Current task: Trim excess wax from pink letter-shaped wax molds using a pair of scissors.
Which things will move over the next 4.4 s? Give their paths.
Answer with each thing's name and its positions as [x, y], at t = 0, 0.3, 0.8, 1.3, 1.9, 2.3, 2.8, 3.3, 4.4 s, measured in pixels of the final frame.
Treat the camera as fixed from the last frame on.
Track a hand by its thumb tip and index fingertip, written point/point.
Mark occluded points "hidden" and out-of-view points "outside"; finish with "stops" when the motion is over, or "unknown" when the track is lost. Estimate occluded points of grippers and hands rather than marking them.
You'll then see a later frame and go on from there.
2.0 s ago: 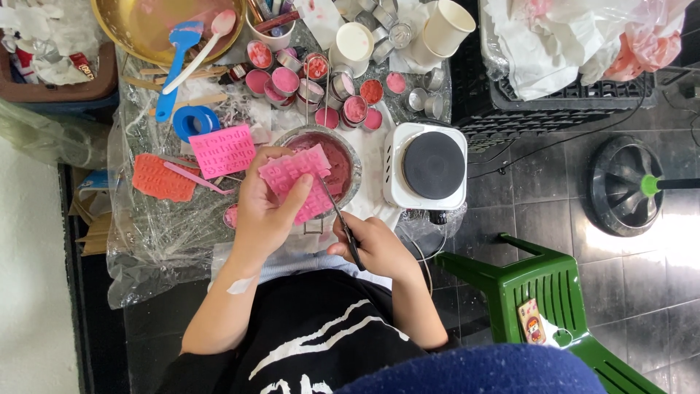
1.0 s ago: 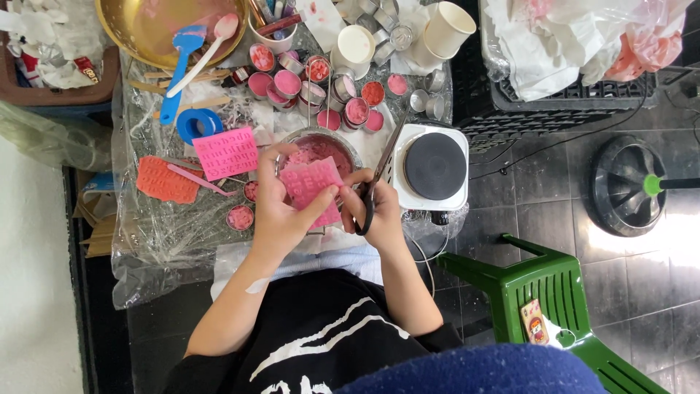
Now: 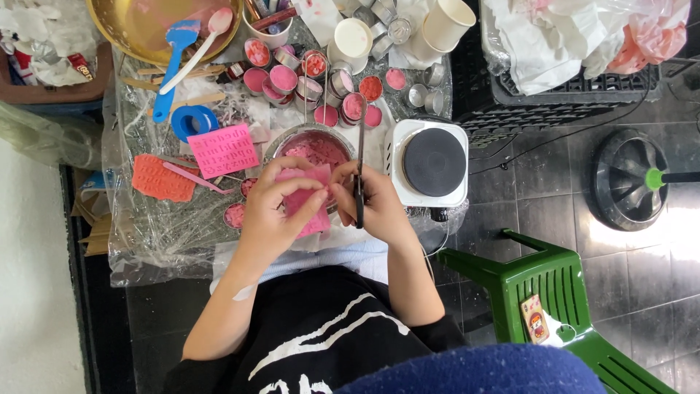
black-handled scissors: [360, 175] [355, 206] [340, 211] [339, 211] [339, 211] [338, 212] [335, 211] [359, 189] [364, 184]
left hand: [323, 196]/[319, 186] [312, 191]/[310, 181] [314, 189]/[310, 181] [318, 188]/[310, 180] [319, 177]/[313, 173] [320, 177]/[311, 174] [319, 176]/[310, 173] [316, 182]/[312, 175] [311, 194]/[299, 158]
right hand: [332, 187]/[333, 186] [337, 228]/[333, 207] [340, 252]/[347, 237] [338, 251]/[347, 236] [336, 252]/[340, 237] [330, 250]/[330, 232] [327, 247]/[328, 233] [331, 205]/[331, 202] [339, 199]/[341, 200]

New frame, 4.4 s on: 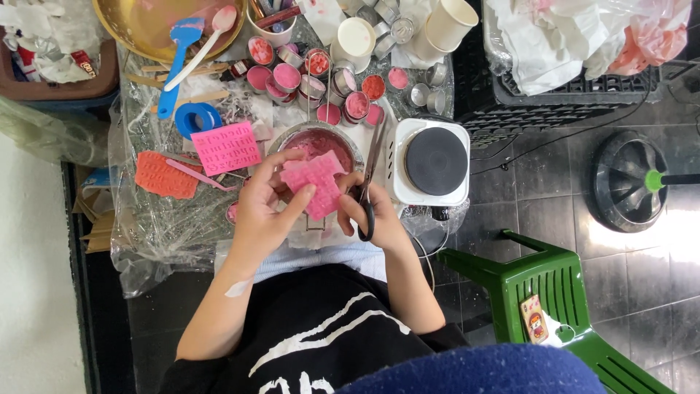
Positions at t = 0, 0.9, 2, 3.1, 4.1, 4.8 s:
black-handled scissors: [366, 183] [342, 213] [343, 210] [345, 211] [344, 215] [349, 230]
pink wax letter sheet: [315, 184] [307, 184] [308, 189] [294, 183] [279, 168] [287, 160]
left hand: [314, 192]/[302, 156] [301, 184]/[292, 158] [304, 187]/[299, 158] [292, 182]/[290, 165] [288, 175]/[267, 144] [294, 170]/[271, 119]
right hand: [342, 197]/[343, 198] [334, 249]/[333, 231] [333, 240]/[322, 221] [350, 247]/[350, 238] [350, 258]/[357, 246] [355, 267]/[365, 252]

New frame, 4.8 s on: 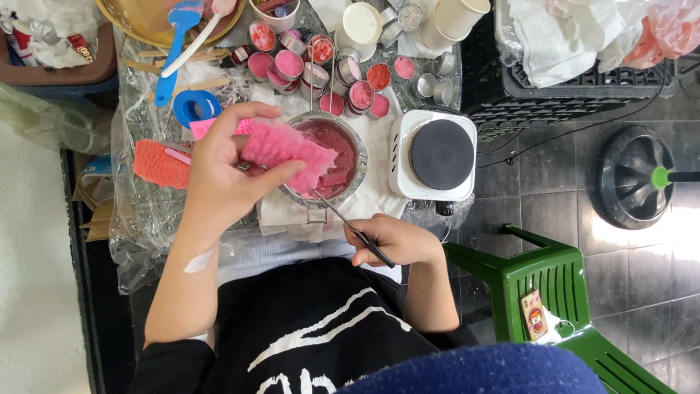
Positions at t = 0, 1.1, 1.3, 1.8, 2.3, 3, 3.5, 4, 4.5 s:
black-handled scissors: [350, 227] [349, 218] [349, 218] [350, 217] [351, 217] stops
pink wax letter sheet: [288, 154] [317, 147] [318, 147] [327, 154] [337, 155] [328, 126] [306, 154] [305, 152] [304, 148]
left hand: [295, 164]/[271, 112] [322, 162]/[317, 137] [324, 161]/[318, 137] [327, 167]/[325, 150] [334, 168]/[341, 145] [334, 141]/[334, 118] [315, 169]/[312, 165] stops
right hand: [355, 264]/[366, 249] [353, 254]/[366, 242] [353, 254]/[366, 242] [366, 251]/[370, 243] [359, 250]/[370, 240] [361, 237]/[369, 232] [352, 247]/[363, 235] stops

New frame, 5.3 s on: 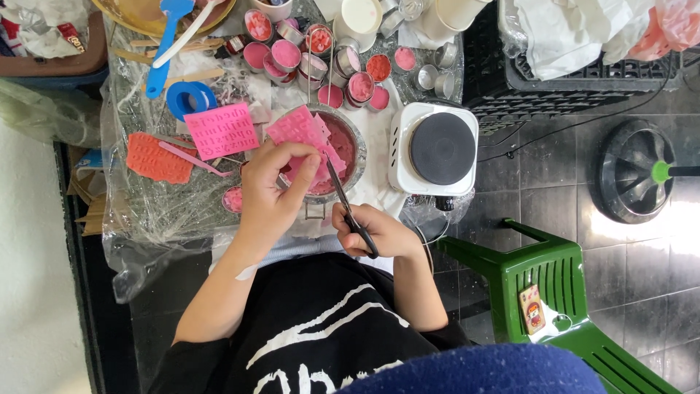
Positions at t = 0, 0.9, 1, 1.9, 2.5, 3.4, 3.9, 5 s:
black-handled scissors: [347, 207] [370, 165] [368, 163] [364, 160] [364, 151] [369, 174] [344, 207] [345, 203]
pink wax letter sheet: [304, 143] [305, 155] [304, 155] [296, 155] [310, 154] [296, 150] [289, 146] [303, 153]
left hand: [315, 159]/[313, 156] [322, 169]/[317, 163] [322, 172]/[317, 165] [308, 175]/[302, 167] [251, 163]/[251, 158] [307, 170]/[294, 137] [293, 162]/[287, 137] [308, 169]/[306, 148]
right hand: [352, 244]/[351, 234] [337, 175]/[337, 169] [334, 175]/[335, 171] [336, 170]/[334, 164] [335, 164]/[335, 162] [363, 203]/[336, 177] [337, 240]/[325, 221] [344, 241]/[349, 224]

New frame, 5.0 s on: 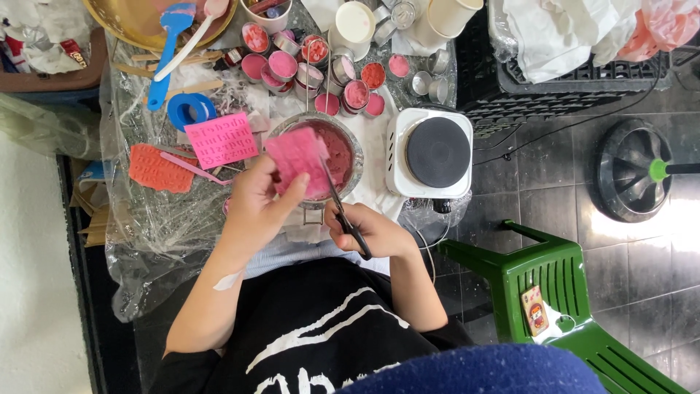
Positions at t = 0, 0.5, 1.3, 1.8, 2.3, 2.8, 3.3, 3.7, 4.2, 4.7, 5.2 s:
black-handled scissors: [340, 209] [342, 204] [354, 193] [350, 206] [377, 182] [373, 180] [368, 182] [368, 182] [374, 157] [369, 161] [349, 187]
pink wax letter sheet: [297, 161] [310, 173] [267, 152] [289, 149] [295, 148] [291, 158] [290, 162] [303, 163] [319, 164] [300, 163] [290, 148]
left hand: [302, 177]/[300, 156] [318, 191]/[317, 174] [279, 165]/[263, 127] [292, 159]/[287, 130] [290, 154]/[303, 113] [286, 160]/[283, 125] [271, 166]/[286, 137] [294, 156]/[294, 145] [310, 192]/[316, 182] [300, 176]/[291, 157] [294, 156]/[276, 130]
right hand: [339, 247]/[345, 230] [339, 236]/[347, 230] [361, 219]/[352, 220] [371, 227]/[344, 235] [387, 206]/[355, 204] [378, 202]/[351, 201] [373, 201]/[347, 200] [372, 200]/[345, 199] [340, 165]/[344, 154] [371, 170]/[342, 160] [323, 214]/[324, 200]

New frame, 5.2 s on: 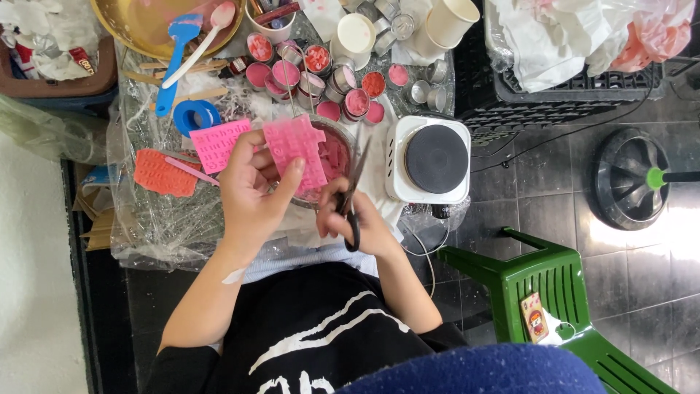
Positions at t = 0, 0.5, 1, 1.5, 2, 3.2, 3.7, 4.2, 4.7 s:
black-handled scissors: [351, 192] [344, 198] [340, 210] [341, 212] [341, 212] [347, 214] [349, 214] [356, 225] [358, 228]
pink wax letter sheet: [294, 153] [289, 166] [281, 158] [283, 160] [285, 160] [288, 159] [287, 157] [297, 168] [310, 177]
left hand: [298, 161]/[281, 135] [294, 170]/[277, 142] [289, 163]/[282, 127] [290, 165]/[283, 127] [294, 167]/[285, 130] [298, 166]/[295, 130] [295, 162]/[296, 127] [301, 176]/[321, 149] [303, 196]/[337, 175]
right hand: [326, 217]/[326, 204] [335, 234]/[327, 217] [332, 241]/[346, 231] [332, 245]/[345, 232] [333, 246]/[345, 233] [344, 251]/[351, 240] [352, 255]/[360, 241] [372, 259]/[372, 254] [376, 259]/[381, 251]

